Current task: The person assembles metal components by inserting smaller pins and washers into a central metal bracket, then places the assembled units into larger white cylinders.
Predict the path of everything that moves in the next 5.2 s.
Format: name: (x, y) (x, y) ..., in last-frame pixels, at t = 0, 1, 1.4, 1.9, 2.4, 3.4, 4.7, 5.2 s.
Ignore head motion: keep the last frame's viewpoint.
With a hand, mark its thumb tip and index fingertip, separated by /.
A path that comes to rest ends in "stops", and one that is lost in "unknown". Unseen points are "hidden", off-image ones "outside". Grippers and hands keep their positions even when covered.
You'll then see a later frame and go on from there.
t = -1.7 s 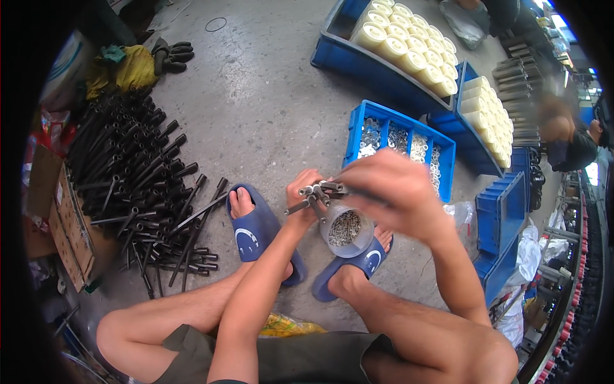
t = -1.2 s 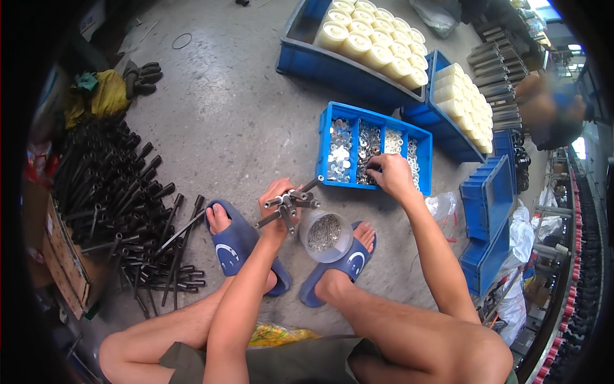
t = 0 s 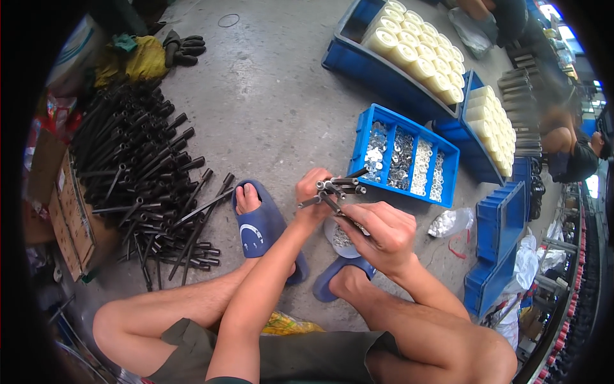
small metal washer: hidden hidden (410, 171) (417, 167) (361, 175) hidden hidden hidden
right hand: (346, 220)/(347, 209) (398, 179)/(400, 173) (411, 173)/(411, 172) (418, 168)/(417, 167) (368, 178)/(369, 174) (337, 190)/(327, 182) (356, 125)/(352, 125) (355, 124)/(349, 122)

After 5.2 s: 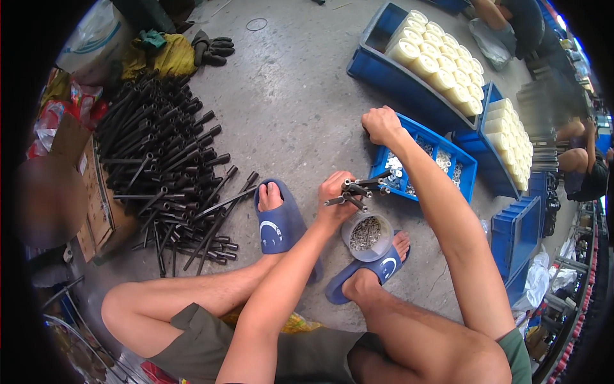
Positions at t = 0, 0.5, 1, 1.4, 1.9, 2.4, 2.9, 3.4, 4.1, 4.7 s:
bundle of black metal rods: (355, 190) (358, 188) (359, 186) (357, 184) (351, 185) (341, 177) hidden hidden (345, 176) (347, 171)
left hand: (358, 188)/(352, 186) (356, 188)/(353, 185) (357, 184)/(354, 183) (357, 186)/(353, 184) (353, 183)/(349, 181) (367, 185)/(363, 173) (356, 180)/(352, 172) (351, 185)/(350, 181) (351, 179)/(348, 180) (349, 177)/(345, 176)
right hand: (376, 132)/(371, 130) (377, 128)/(372, 126) (375, 128)/(369, 127) (374, 128)/(370, 128) (365, 122)/(363, 122) (359, 186)/(366, 182) (336, 181)/(336, 175) (331, 186)/(329, 182) (497, 242)/(494, 222) (441, 338)/(438, 300)

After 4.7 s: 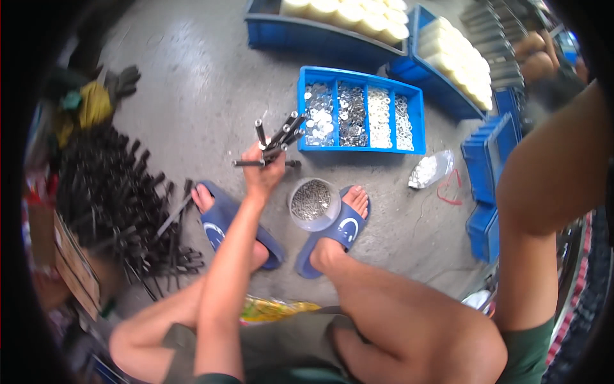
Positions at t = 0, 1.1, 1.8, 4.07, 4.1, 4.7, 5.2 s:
bundle of black metal rods: (275, 144) (261, 154) (277, 157) (298, 139) (294, 139) (280, 133) (282, 137)
left hand: (280, 150)/(274, 150) (267, 159)/(262, 161) (290, 152)/(287, 149) (265, 166)/(252, 151) (259, 165)/(249, 152) (239, 159)/(237, 152) (246, 157)/(263, 161)
right hand: (372, 332)/(361, 282) (387, 270)/(361, 215) (281, 206)/(288, 117) (296, 119)/(306, 124) (293, 121)/(303, 124) (262, 123)/(273, 111) (252, 135)/(267, 140)

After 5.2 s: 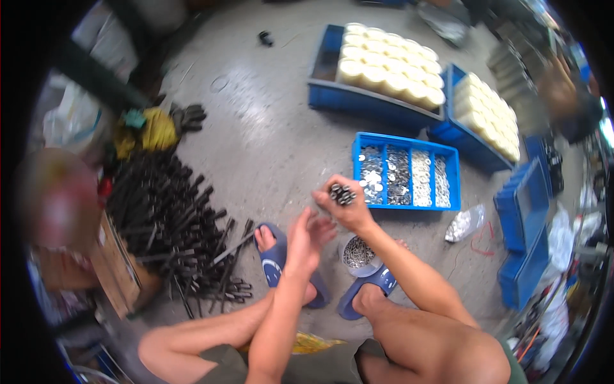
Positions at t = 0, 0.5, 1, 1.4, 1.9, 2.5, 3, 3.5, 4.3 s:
bundle of black metal rods: (341, 195) (346, 145) (313, 109) (331, 154) (302, 177) (302, 176) (307, 173) (305, 170) (307, 162)
black metal rod with socket end: hidden hidden (421, 43) outside outside (360, 6) stops
left hand: (305, 208)/(319, 213) (363, 145)/(361, 147) (335, 101)/(330, 112) (347, 148)/(345, 156) (317, 174)/(317, 178) (314, 173)/(316, 176) (320, 172)/(322, 174) (317, 168)/(318, 173) (319, 163)/(321, 165)
right hand: (316, 191)/(328, 196) (387, 190)/(400, 152) (423, 21)/(416, 28) outside outside outside (353, 11)/(358, 2) (358, 6)/(359, 2) (359, 1)/outside

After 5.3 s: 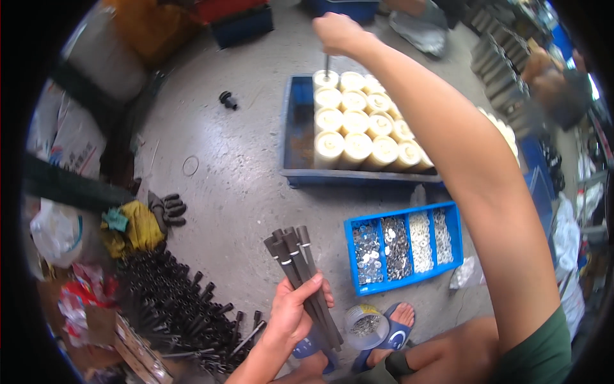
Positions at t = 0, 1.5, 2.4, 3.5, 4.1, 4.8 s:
black metal rod with socket end: hidden (381, 38) (369, 45) (353, 50) (362, 56) (354, 60)
left hand: (319, 275)/(320, 274) (317, 272)/(324, 268) (315, 279)/(321, 272) (307, 281)/(314, 274) stops
right hand: (330, 41)/(329, 37) (390, 19)/(391, 32) (369, 32)/(373, 31) (349, 52)/(355, 41) (350, 39)/(356, 38) (351, 58)/(350, 47)

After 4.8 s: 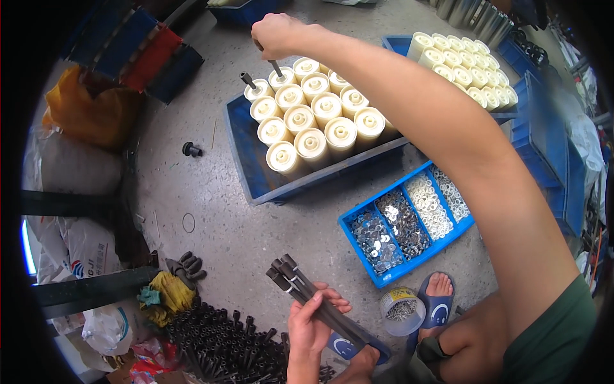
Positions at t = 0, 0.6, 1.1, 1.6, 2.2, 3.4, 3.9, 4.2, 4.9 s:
bundle of black metal rods: (312, 299) (308, 298) (312, 296) (297, 248) (211, 159) (195, 75) (208, 66) (223, 71) (242, 85)
black metal rod with socket end: (270, 57) (272, 60) (279, 66) (279, 66) (279, 66) hidden hidden hidden hidden
black metal rod with socket end: hidden hidden hidden hidden (300, 56) (262, 59) (268, 59) (273, 62) (275, 71)
left hand: (317, 294)/(323, 284) (315, 295)/(320, 284) (321, 294)/(326, 284) (309, 237)/(316, 222) (209, 126)/(228, 136) (213, 66)/(213, 72) (230, 62)/(223, 72) (241, 70)/(236, 76) (254, 86)/(241, 92)
right hand: (267, 56)/(261, 45) (269, 52)/(269, 45) (266, 50)/(279, 36) (294, 236)/(296, 227) (284, 29)/(295, 35) (256, 54)/(246, 44) (257, 56)/(256, 36) (265, 59)/(268, 45) (268, 71)/(269, 54)

